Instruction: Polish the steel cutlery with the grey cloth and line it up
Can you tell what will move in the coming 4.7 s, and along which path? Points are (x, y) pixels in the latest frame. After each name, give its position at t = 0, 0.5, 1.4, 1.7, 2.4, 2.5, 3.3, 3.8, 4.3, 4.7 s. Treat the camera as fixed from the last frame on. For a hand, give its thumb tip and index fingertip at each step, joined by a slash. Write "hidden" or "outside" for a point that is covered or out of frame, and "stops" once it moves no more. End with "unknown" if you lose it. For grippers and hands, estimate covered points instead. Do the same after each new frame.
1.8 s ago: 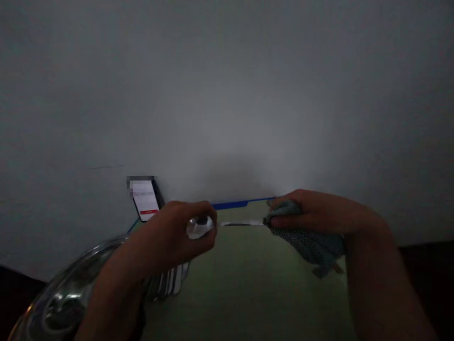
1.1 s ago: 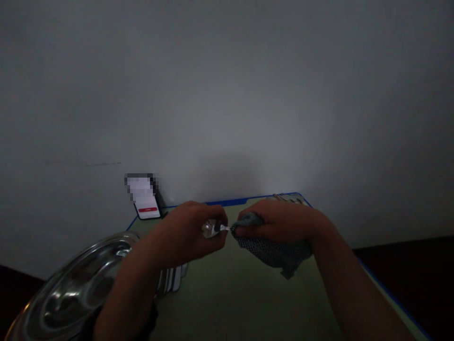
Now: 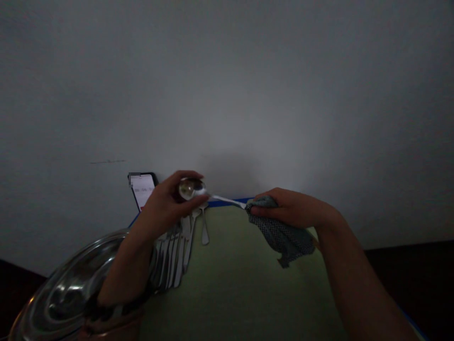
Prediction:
grey cloth: (282, 235) (260, 231) (236, 199) (237, 196) (230, 204) (234, 199) (244, 186) (256, 179) (250, 184) (243, 210)
long steel spoon: (224, 200) (210, 182) (205, 199) (203, 201) (210, 216) (213, 213) (238, 201) (226, 204) (241, 192) (242, 200)
left hand: (206, 197)/(204, 185) (216, 177)/(223, 185) (213, 195)/(208, 216) (210, 197)/(204, 217) (221, 218)/(217, 231) (218, 218)/(215, 230) (234, 213)/(233, 226) (220, 215)/(216, 229) (235, 206)/(235, 219) (223, 210)/(214, 218)
right hand: (251, 213)/(262, 221) (235, 207)/(249, 216) (246, 184)/(242, 183) (246, 182)/(239, 185) (225, 200)/(225, 194) (232, 194)/(232, 186) (255, 174)/(249, 176) (261, 165)/(259, 177) (259, 171)/(249, 175) (232, 199)/(231, 208)

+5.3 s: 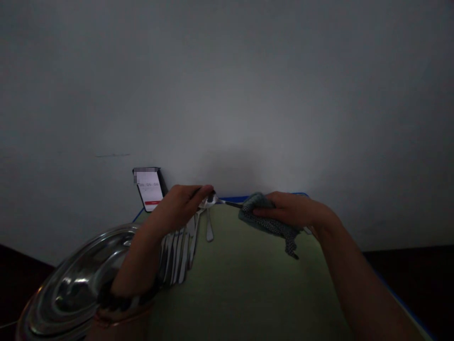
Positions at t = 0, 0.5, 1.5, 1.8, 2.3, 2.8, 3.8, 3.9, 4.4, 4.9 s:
grey cloth: (270, 221) (282, 215) (240, 278) (240, 278) (241, 280) (241, 280) (241, 280) (241, 280) (248, 248) (259, 234)
long steel spoon: (233, 204) (205, 185) (279, 208) (296, 213) (292, 210) (292, 211) (295, 215) stops
round steel soup spoon: (209, 222) (209, 222) (209, 222) (209, 222) (209, 222) (209, 222) (209, 222) (209, 222) (210, 220) (225, 226)
left hand: (211, 190)/(211, 200) (182, 177)/(179, 197) (257, 254)/(255, 232) (257, 255)/(256, 235) (257, 256)/(256, 238) (257, 256)/(256, 238) (254, 240)/(250, 230) (238, 227)/(236, 222) (212, 226)/(210, 220) (227, 239)/(224, 240)
right hand: (257, 216)/(253, 216) (265, 207)/(269, 211) unknown

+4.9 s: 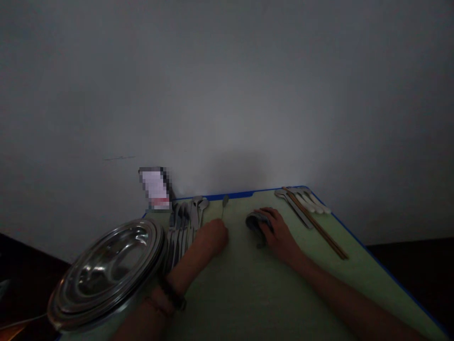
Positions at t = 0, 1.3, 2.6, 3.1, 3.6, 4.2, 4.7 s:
grey cloth: (258, 225) hidden (245, 209) stops
round steel soup spoon: (222, 217) (233, 206) (236, 219) (239, 215) (237, 213) (238, 219) (239, 220)
left hand: (227, 231)/(225, 233) (231, 233)/(234, 244) (239, 238)/(244, 243) (237, 236)/(244, 240) (236, 235)/(243, 238) (238, 239)/(244, 243) (240, 239)/(245, 246)

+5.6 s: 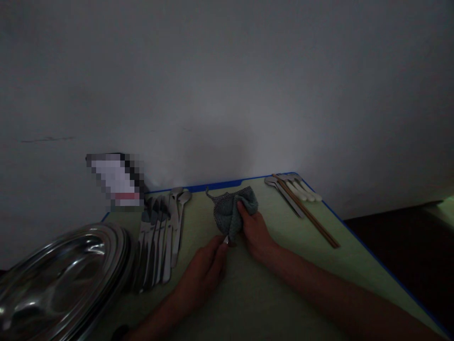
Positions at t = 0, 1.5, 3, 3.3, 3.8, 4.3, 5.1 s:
grey cloth: (234, 210) (240, 204) (223, 215) (222, 217) (234, 207) stops
round steel soup spoon: (229, 232) (232, 229) (224, 209) (223, 210) (232, 226) (226, 230) (228, 231)
left hand: (228, 244)/(234, 248) (231, 257)/(240, 248) (226, 238)/(229, 253) (222, 235)/(227, 254) (233, 250)/(229, 274) (229, 246)/(227, 265) (226, 246)/(225, 269)
right hand: (238, 202)/(230, 205) (246, 192)/(239, 191) (218, 229)/(216, 210) (218, 230)/(213, 213) (237, 196)/(236, 194) (229, 208)/(228, 195) (234, 203)/(231, 197)

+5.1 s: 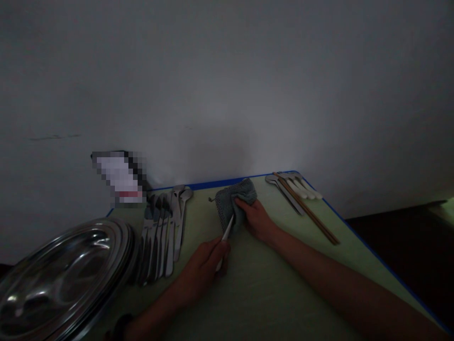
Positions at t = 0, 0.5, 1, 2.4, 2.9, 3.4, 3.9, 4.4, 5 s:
round steel soup spoon: (229, 226) (231, 231) (231, 229) (231, 228) (231, 232) stops
left hand: (228, 240)/(226, 263) (232, 245)/(227, 268) stops
right hand: (235, 199)/(232, 193) (244, 192)/(238, 190) (234, 199)/(233, 192) (244, 190)/(239, 192) (237, 198)/(234, 192) (245, 192)/(240, 193) (235, 200)/(232, 197) (238, 193)/(235, 196) (234, 202)/(231, 199)

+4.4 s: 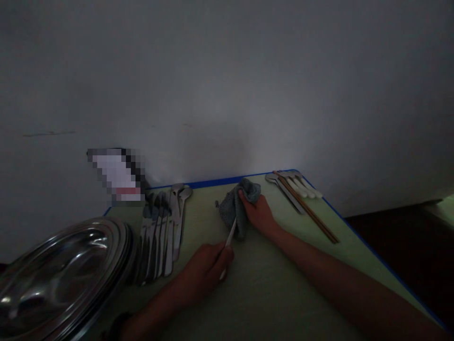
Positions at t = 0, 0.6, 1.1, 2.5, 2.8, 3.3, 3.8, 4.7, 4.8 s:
round steel soup spoon: (231, 233) (229, 233) (229, 233) (231, 230) (228, 227) (231, 230) (225, 223) (231, 229) (230, 230)
left hand: (234, 247)/(227, 270) (232, 247)/(226, 269) (231, 246)/(225, 268) (231, 245)/(226, 267) (227, 240)/(224, 263) (232, 244)/(226, 266) (221, 231)/(218, 253) (231, 242)/(226, 265) (232, 243)/(226, 266)
right hand: (238, 192)/(234, 195) (233, 201)/(231, 198) (244, 189)/(236, 189) (246, 186)/(237, 193) (243, 190)/(235, 192) (234, 198)/(232, 196) (240, 197)/(237, 195) (242, 188)/(235, 192) (241, 188)/(235, 192)

